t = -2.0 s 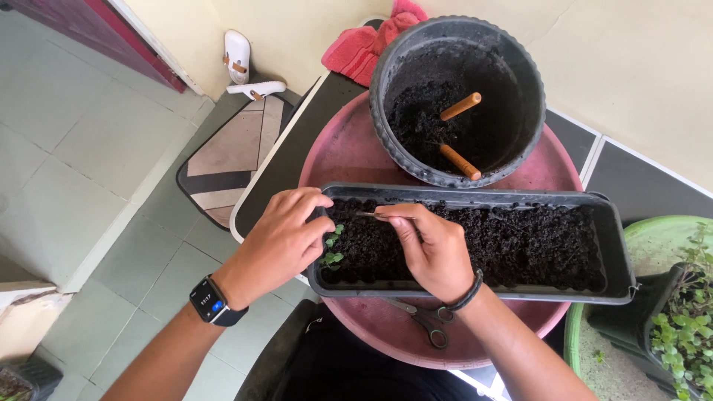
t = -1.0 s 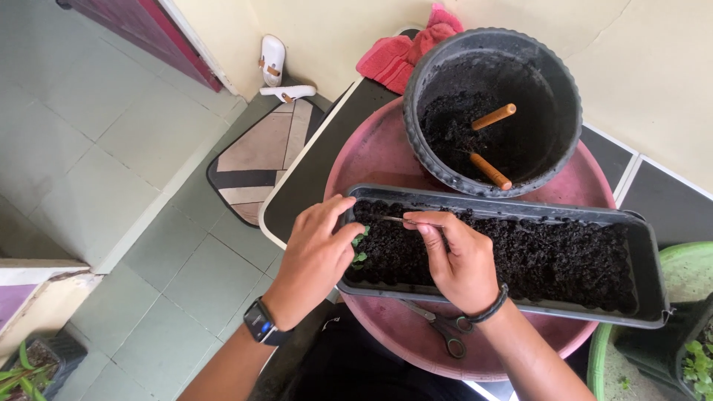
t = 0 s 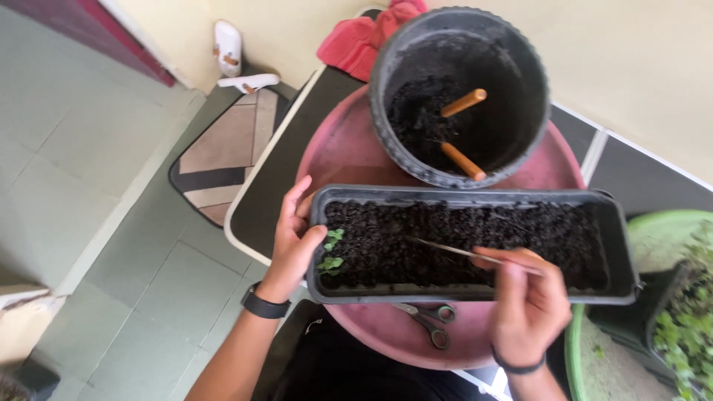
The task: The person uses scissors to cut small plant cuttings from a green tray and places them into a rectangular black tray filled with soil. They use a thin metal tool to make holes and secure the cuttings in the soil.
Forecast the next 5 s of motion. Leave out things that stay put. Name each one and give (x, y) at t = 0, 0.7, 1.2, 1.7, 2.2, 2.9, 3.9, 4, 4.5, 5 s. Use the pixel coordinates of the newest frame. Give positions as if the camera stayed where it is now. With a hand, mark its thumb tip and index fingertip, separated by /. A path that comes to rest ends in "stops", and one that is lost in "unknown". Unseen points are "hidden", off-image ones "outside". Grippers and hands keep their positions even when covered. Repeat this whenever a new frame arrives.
black rectangular planter with soil: (471, 245) (471, 253) (478, 243) (493, 246) (493, 237) stops
thin metal tool: (475, 255) (518, 280) (541, 256) (558, 245) (496, 276) (516, 276) (476, 277) (451, 278) (408, 272) (382, 267)
scissors with dark handles: (423, 317) (423, 317) (423, 317) (423, 317) (423, 317) (475, 305) (489, 309) (491, 310) (500, 313) (500, 313)
left hand: (326, 226)/(314, 180) (322, 234)/(336, 208) (335, 254)/(338, 229) (354, 263)/(352, 235) (421, 387)/(419, 384) (460, 327)/(479, 321) (377, 331)/(370, 307) (379, 324)/(366, 289) (378, 317)/(370, 283) (373, 314)/(370, 285)
right hand: (515, 262)/(505, 261) (563, 307)/(557, 300) (590, 279)/(585, 273) (610, 266)/(603, 261) (535, 281)/(525, 281) (547, 266)/(531, 263) (516, 284)/(501, 278) (481, 283)/(470, 277) (422, 281)/(415, 275) (387, 276)/(387, 270)

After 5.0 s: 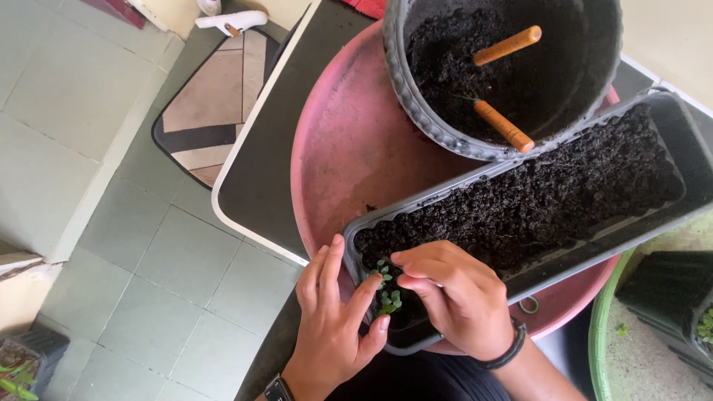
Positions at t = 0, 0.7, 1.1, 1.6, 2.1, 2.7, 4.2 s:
left hand: (385, 314)/(380, 276) (381, 315)/(382, 271) (380, 316)/(379, 277) (383, 316)/(380, 276) (383, 317)/(349, 266) stops
right hand: (406, 281)/(405, 271) (380, 267)/(381, 261) (372, 259)/(377, 256) (381, 260)/(381, 255) (384, 256)/(383, 261) (390, 252)/(378, 266) (376, 263)/(378, 258)

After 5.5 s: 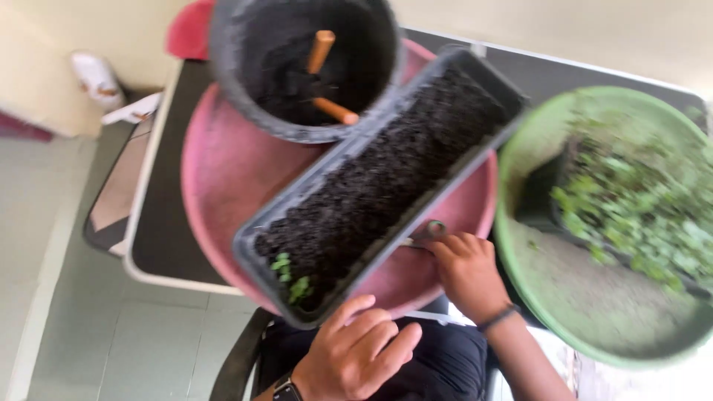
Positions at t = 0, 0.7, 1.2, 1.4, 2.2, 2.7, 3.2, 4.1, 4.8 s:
scissors with dark handles: (423, 235) (466, 265) (662, 331) (678, 334) (672, 307) outside (671, 222) (673, 208) (683, 204)
left hand: (403, 337)/(413, 331) (497, 350)/(495, 333) (696, 236)/(703, 217) (683, 176)/(679, 157) (640, 159)/(621, 162) (610, 140)/(593, 147) (605, 151)/(590, 153) (623, 156)/(607, 156) (624, 157)/(610, 158)
right hand: (434, 259)/(424, 248) (500, 286)/(502, 280) (694, 375)/outside (700, 378)/outside (706, 358)/outside outside outside outside outside

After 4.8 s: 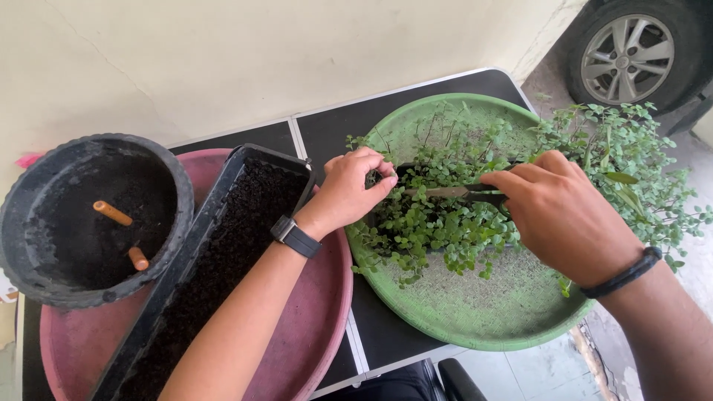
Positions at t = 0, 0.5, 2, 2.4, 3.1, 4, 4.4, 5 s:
scissors with dark handles: (466, 192) (468, 191) (490, 196) (471, 201) (457, 203) stops
left hand: (395, 179)/(388, 184) (400, 207)/(390, 197) (407, 212)/(404, 210) (395, 203)/(391, 197) (388, 202)/(383, 201) (392, 209)/(386, 201) stops
right hand: (507, 195)/(480, 180) (506, 195)/(486, 181) (529, 220)/(508, 184) (505, 224)/(487, 189) (495, 220)/(471, 188) stops

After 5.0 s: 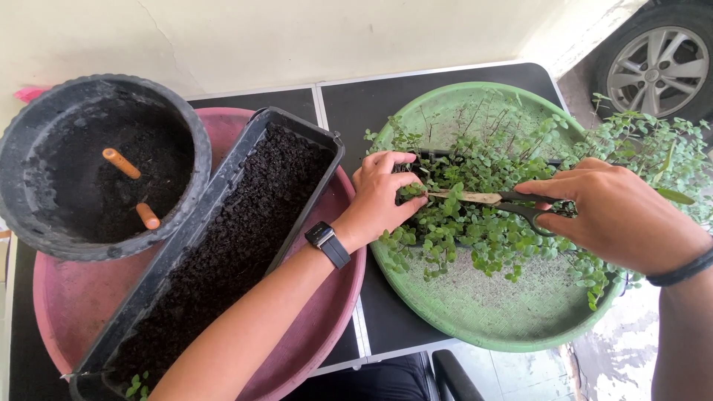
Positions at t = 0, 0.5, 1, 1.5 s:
left hand: (426, 200)/(420, 191) (426, 203)/(421, 193) (431, 209)/(427, 186) (442, 181)/(434, 183)

